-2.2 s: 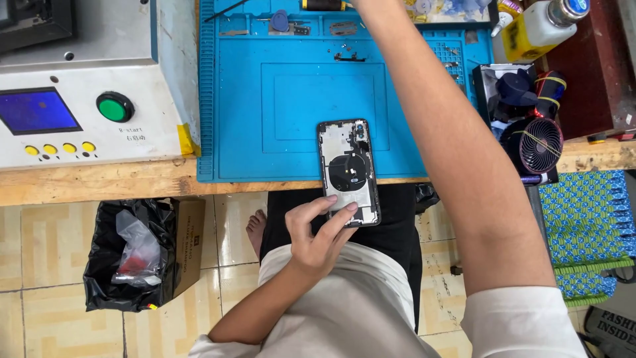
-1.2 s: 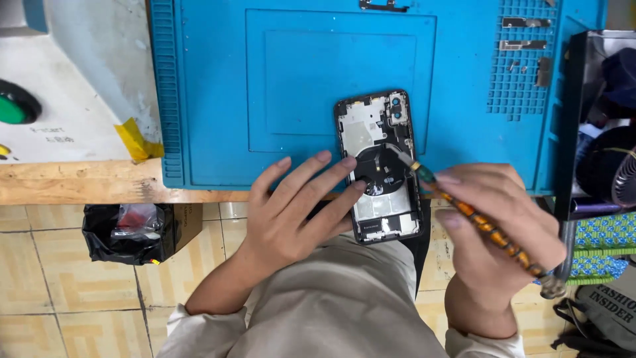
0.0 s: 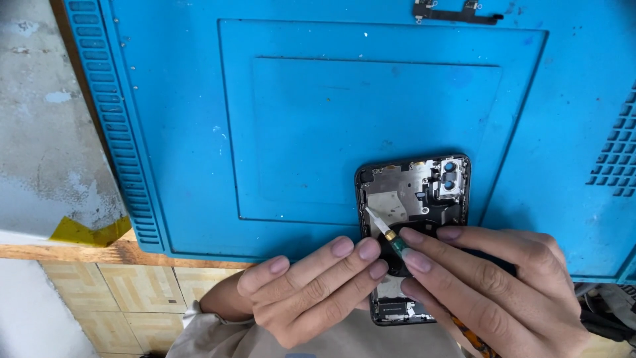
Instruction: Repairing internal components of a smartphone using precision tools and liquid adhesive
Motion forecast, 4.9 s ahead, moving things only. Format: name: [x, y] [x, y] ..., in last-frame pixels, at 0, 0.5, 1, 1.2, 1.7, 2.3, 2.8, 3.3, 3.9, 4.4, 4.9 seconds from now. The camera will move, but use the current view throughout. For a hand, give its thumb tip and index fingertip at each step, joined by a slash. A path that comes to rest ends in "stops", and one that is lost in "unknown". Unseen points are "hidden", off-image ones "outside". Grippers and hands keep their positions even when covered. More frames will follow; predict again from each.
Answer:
precision knife with orange patterned handle: [441, 298] [441, 298] [439, 294] [439, 294] [439, 293] [434, 296] [425, 299] stops

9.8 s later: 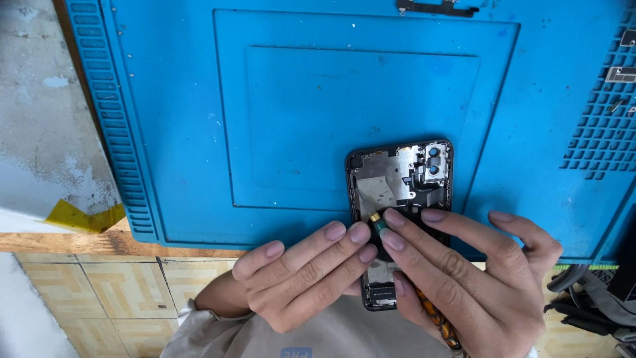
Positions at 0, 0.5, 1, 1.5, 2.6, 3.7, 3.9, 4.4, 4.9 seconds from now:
precision knife with orange patterned handle: [415, 286] [405, 289] [404, 291] [403, 291] [404, 291] [402, 289] [401, 287] [404, 288] [410, 292]
right hand: [391, 272]/[389, 237] [380, 276]/[380, 240] [384, 274]/[380, 239] [386, 276]/[379, 238] [386, 277]/[379, 236] [380, 275]/[378, 233] [375, 266]/[376, 232] [380, 272]/[378, 233] [388, 275]/[380, 240]

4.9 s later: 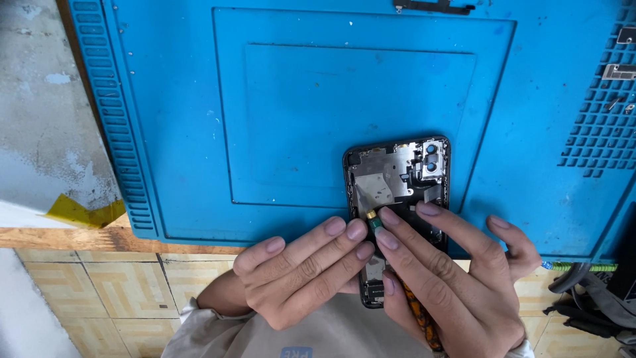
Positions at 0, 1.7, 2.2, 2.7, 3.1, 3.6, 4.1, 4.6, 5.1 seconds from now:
opened smartphone housing: [397, 222] [344, 200] [337, 194] [333, 182] [342, 247] [372, 270] [377, 233] [366, 229] [368, 230]
precision knife with orange patterned handle: [407, 288] hidden hidden hidden outside outside outside [633, 285] [626, 282]
left hand: [361, 280]/[371, 242] [225, 236]/[287, 219] [219, 221]/[273, 215] [200, 196]/[293, 172] [327, 270]/[308, 237] [331, 297]/[391, 221] [349, 276]/[395, 179] [349, 260]/[372, 211] [351, 270]/[345, 224]

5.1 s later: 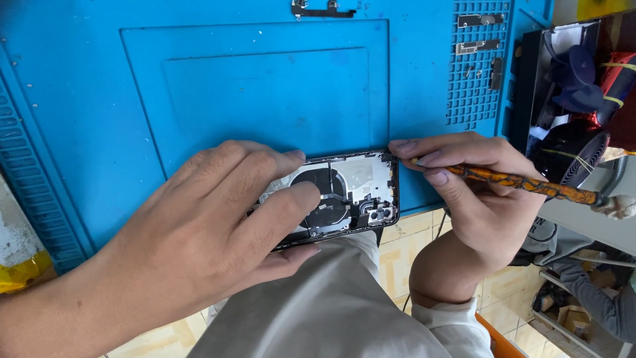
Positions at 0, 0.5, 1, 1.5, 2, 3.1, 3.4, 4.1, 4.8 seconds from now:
opened smartphone housing: [322, 199] [320, 198] [319, 197] [319, 197] [321, 197] [320, 197] [318, 199] [310, 210] [310, 216]
precision knife with orange patterned handle: [504, 179] [504, 173] [502, 171] [501, 175] [493, 184] [492, 180] [491, 183] [422, 180] [415, 192]
left hand: [317, 242]/[301, 195] [313, 244]/[303, 192] [312, 240]/[302, 193] [311, 240]/[303, 192] [305, 238]/[305, 193] [307, 239]/[306, 191] [311, 238]/[306, 192] [311, 236]/[276, 214] [311, 242]/[277, 218]
right hand: [430, 171]/[430, 161] [427, 166]/[428, 157] [425, 165]/[424, 155] [424, 167]/[425, 158] [417, 173]/[416, 163] [416, 169]/[415, 161] [421, 174]/[422, 162] [337, 188]/[332, 175] [334, 197]/[324, 179]

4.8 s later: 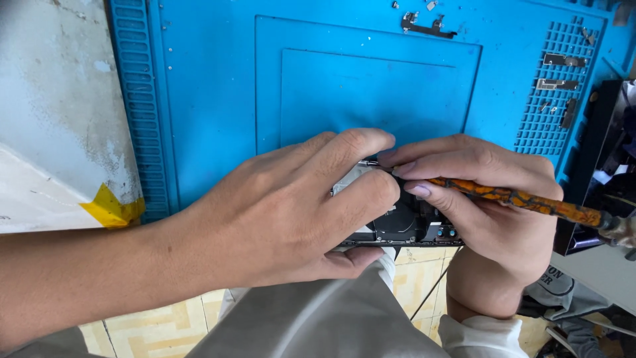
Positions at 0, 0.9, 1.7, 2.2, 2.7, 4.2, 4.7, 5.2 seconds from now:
precision knife with orange patterned handle: [502, 196] [502, 194] [501, 204] [498, 201] [496, 202] [496, 196] [500, 203] [496, 274]
left hand: [374, 231]/[363, 197] [374, 226]/[364, 196] [374, 239]/[374, 182] [371, 239]/[371, 183] [371, 235]/[372, 182] [371, 237]/[378, 177] [367, 234]/[391, 173] [369, 243]/[404, 169]
right hand: [414, 189]/[405, 172] [418, 188]/[404, 174] [411, 194]/[404, 184] [412, 193]/[405, 177] [409, 193]/[403, 178] [408, 191]/[405, 167] [415, 196]/[411, 172] [466, 261]/[462, 230]

